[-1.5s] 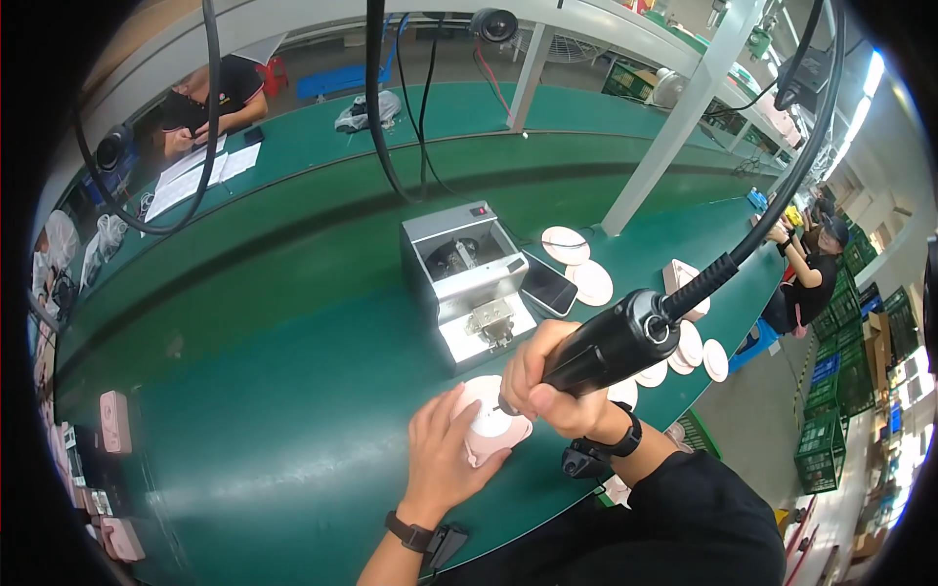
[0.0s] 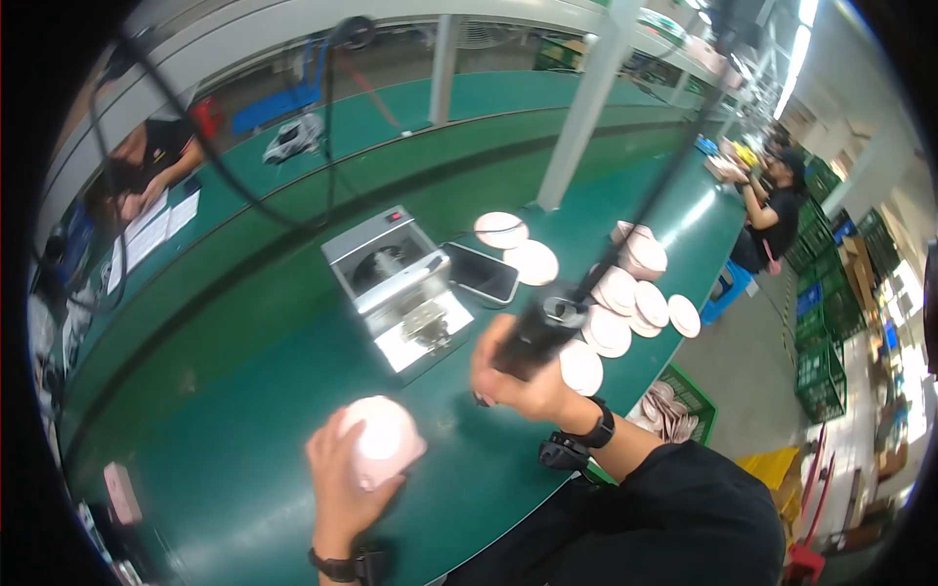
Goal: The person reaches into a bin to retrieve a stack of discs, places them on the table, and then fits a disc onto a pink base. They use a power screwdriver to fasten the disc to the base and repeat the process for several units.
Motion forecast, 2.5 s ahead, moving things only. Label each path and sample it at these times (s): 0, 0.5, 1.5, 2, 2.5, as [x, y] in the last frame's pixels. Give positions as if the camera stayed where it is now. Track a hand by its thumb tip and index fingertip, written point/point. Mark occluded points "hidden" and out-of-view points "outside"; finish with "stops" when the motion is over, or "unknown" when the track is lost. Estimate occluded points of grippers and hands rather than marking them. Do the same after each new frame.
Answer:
black power screwdriver: [536, 337] [501, 322] [501, 322] [501, 323] [533, 353]
pink base with disc: [383, 441] [264, 304] stops
pink base with disc: [640, 251] [589, 325] [475, 461] [462, 451] [450, 440]
left hand: [394, 479]/[360, 426] [294, 413]/[257, 384] [416, 471]/[360, 413] [459, 490]/[423, 426] [448, 480]/[403, 418]
right hand: [472, 381]/[485, 353] [604, 204]/[616, 187] [501, 485]/[465, 424] [486, 356]/[532, 317] [549, 415]/[573, 298]

